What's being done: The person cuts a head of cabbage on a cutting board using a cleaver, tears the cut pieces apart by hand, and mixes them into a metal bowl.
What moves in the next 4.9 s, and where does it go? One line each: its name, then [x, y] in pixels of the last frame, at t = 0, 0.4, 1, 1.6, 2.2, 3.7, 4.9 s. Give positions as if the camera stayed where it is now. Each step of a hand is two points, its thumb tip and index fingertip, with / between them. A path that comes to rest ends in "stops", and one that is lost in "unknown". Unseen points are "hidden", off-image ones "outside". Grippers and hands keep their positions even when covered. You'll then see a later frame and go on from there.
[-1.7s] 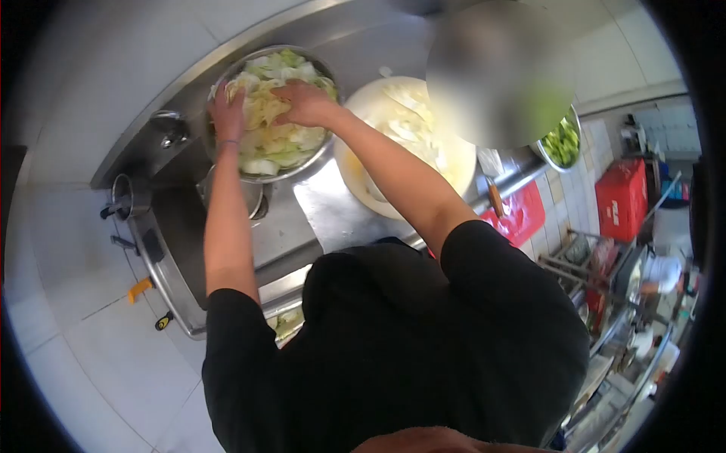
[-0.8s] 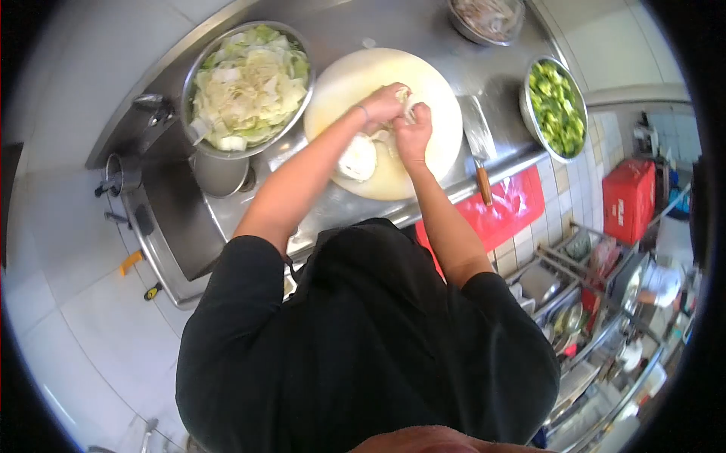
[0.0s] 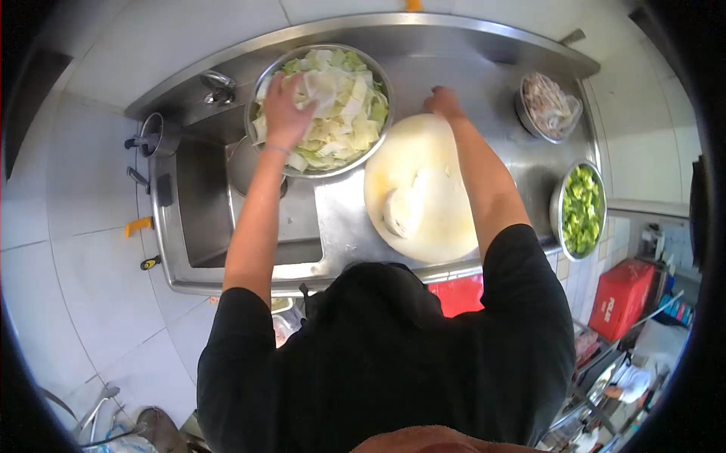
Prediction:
cleaver with wooden handle: [506, 225] [506, 225] [506, 225] [506, 225] hidden [507, 207] [451, 224]
white cabbage stem chunk: [403, 212] [403, 212] [403, 212] [403, 212] [403, 212] [423, 234] [435, 220]
left hand: [316, 104]/[303, 75] [339, 130]/[321, 100] [312, 101]/[305, 94] [315, 101]/[304, 76] [304, 118]/[284, 93] [402, 246]/[412, 235] [439, 236]/[428, 203]
right hand: [426, 100]/[431, 94] [426, 109]/[434, 105] [342, 123]/[341, 99] [320, 82]/[323, 74] [389, 121]/[386, 105] [503, 245]/[508, 245] [464, 267]/[452, 280]

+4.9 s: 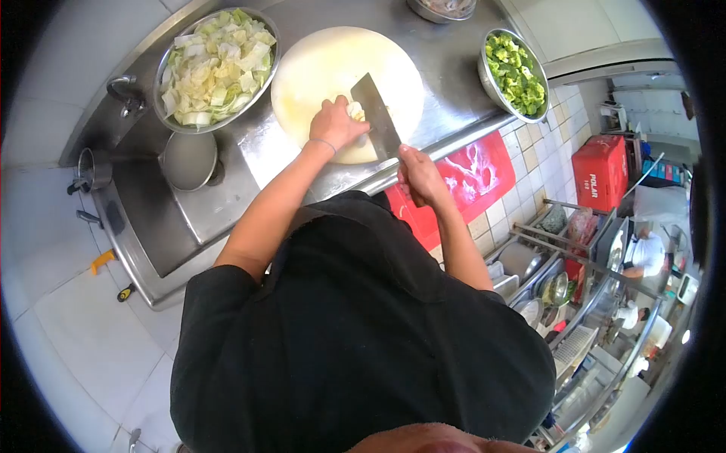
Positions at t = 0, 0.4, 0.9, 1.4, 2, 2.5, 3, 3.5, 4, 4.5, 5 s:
cleaver with wooden handle: [377, 118] [381, 118] [380, 118] [378, 117] [364, 120] [361, 57] [363, 64] [364, 64] [361, 120] [366, 124] [350, 128]
white cabbage stem chunk: [355, 116] [331, 117] [321, 101] [323, 105] [304, 127] [230, 182] [195, 252] [232, 172] [334, 127] [337, 121] [333, 125]
left hand: [364, 128]/[342, 104] [320, 117]/[324, 99] [305, 107]/[308, 81] [313, 117]/[308, 83] [303, 122]/[297, 102] [208, 189]/[221, 167] [170, 255]/[182, 230] [216, 177]/[215, 169] [329, 154]/[322, 132] [329, 138]/[325, 125] [335, 136]/[332, 117]
right hand: [404, 146]/[399, 166] [406, 149]/[404, 172] [404, 150]/[398, 167] [401, 150]/[398, 167] [390, 156]/[391, 171] [389, 97]/[393, 110] [390, 99]/[398, 79] [401, 101]/[398, 79] [384, 159]/[382, 168] [399, 162]/[395, 173] [385, 169]/[384, 169]

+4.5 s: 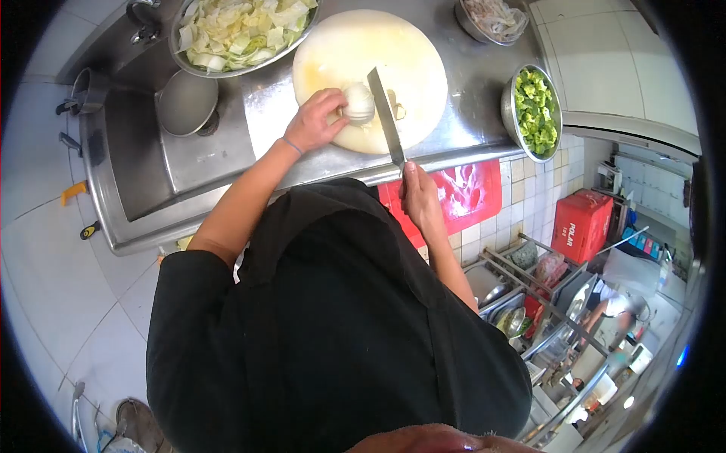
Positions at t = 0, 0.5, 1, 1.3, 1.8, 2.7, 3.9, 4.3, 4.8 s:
cleaver with wooden handle: [386, 116] [370, 115] [363, 104] [390, 97] [425, 71] [415, 81] hidden [417, 68] [419, 69]
white cabbage stem chunk: [357, 104] [351, 107] [354, 107] [363, 100] [379, 103] [366, 102] [355, 94] [368, 104] [397, 76]
left hand: [345, 119]/[345, 104] [351, 118]/[353, 99] [356, 120]/[354, 103] [340, 101]/[333, 87] [373, 106]/[381, 95] [372, 82]/[376, 77] [330, 122]/[317, 85] [385, 107]/[378, 73] [309, 26]/[313, 29]
right hand: [409, 163]/[400, 172] [395, 166]/[391, 165] [386, 140]/[382, 149] [421, 140]/[412, 174] [431, 117]/[442, 104] [380, 109]/[390, 103] [382, 26]/[390, 19] [436, 124]/[443, 113] [434, 123]/[440, 110]

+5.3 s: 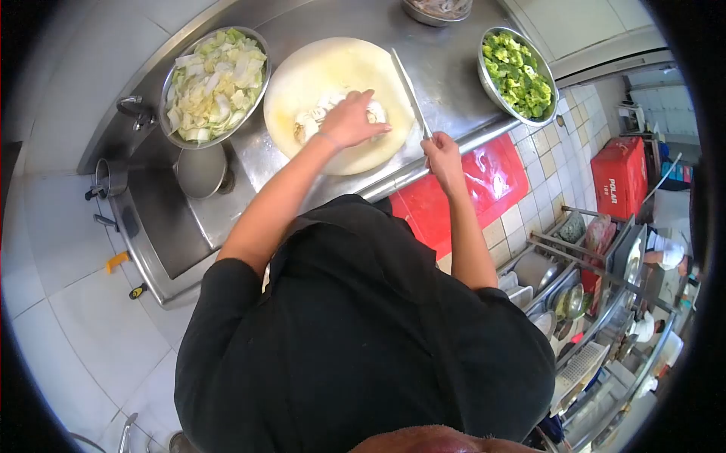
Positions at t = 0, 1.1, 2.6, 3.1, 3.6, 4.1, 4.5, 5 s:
cleaver with wooden handle: [412, 94] [359, 122] [324, 130] [388, 86] [378, 64] [372, 68] stops
white cabbage stem wedge: [374, 116] [301, 123] [319, 137] [328, 126] [331, 129] [325, 132] stops
left hand: [383, 127]/[372, 98] [300, 138]/[292, 107] [319, 145]/[312, 130] [318, 114]/[309, 109] [327, 109]/[326, 99] [323, 117]/[325, 110] [281, 106]/[276, 104] [193, 111]/[191, 110]
right hand: [423, 142]/[425, 145] [380, 166]/[390, 171] [351, 157]/[355, 171] [413, 129]/[407, 146] [397, 104]/[400, 87] [343, 128]/[348, 129] [360, 132]/[362, 129] [253, 106]/[259, 102]

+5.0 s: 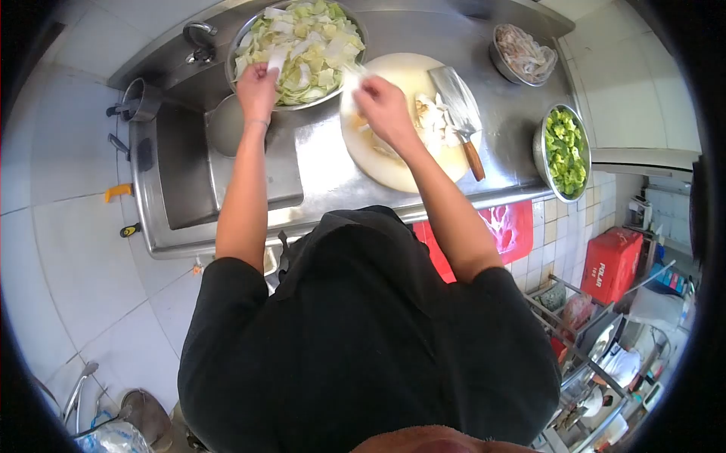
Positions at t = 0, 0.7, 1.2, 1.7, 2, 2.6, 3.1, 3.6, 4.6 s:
cleaver with wooden handle: [455, 101] [455, 103] [441, 137] [430, 180] [420, 171] [423, 168] [418, 169] [418, 168] [447, 169]
pile of cabbage core scraps: hidden hidden [422, 140] [427, 135] [419, 124] [412, 130] [415, 129] [410, 127] [436, 111]
left hand: [276, 68]/[272, 66] [328, 78]/[318, 50] [419, 165]/[413, 104] [431, 164]/[428, 126] [423, 147]/[419, 128] [384, 102]/[381, 99] [404, 120]/[393, 100] [379, 92]/[380, 92] [446, 137]/[446, 127]
right hand: [356, 94]/[359, 92] [463, 156]/[476, 142] [456, 190]/[458, 177] [445, 210]/[444, 218] [438, 203]/[433, 204] [440, 203]/[437, 208] [431, 203]/[429, 208] [431, 203]/[423, 203] [442, 210]/[441, 203]

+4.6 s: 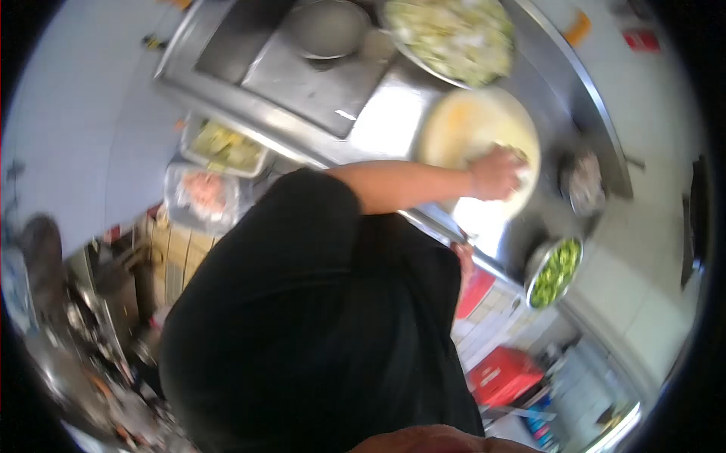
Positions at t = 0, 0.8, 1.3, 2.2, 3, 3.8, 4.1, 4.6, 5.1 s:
cleaver with wooden handle: [483, 215] [330, 98] [224, 114] [497, 206] [294, 147] [195, 149] [190, 144] [184, 141] [221, 129]
pile of cabbage core scraps: [509, 168] outside [219, 133] stops
few white cabbage trimmings: hidden [481, 161] [481, 161] [517, 184] [270, 104] [189, 129] [200, 139] [198, 144] hidden
left hand: [508, 195]/[514, 188] [283, 50]/[270, 39] [203, 131]/[193, 131] [509, 191]/[519, 166] [267, 102]/[270, 89] [194, 131]/[193, 129] [195, 134]/[193, 130] [189, 138]/[190, 133] [205, 141]/[201, 131]
right hand: [460, 244]/[461, 237] [353, 166]/[345, 140] [261, 144]/[273, 138] [474, 242]/[475, 243] [321, 203]/[320, 187] [214, 177]/[218, 171] [212, 174]/[218, 169] [206, 173]/[212, 167] [244, 178]/[255, 166]

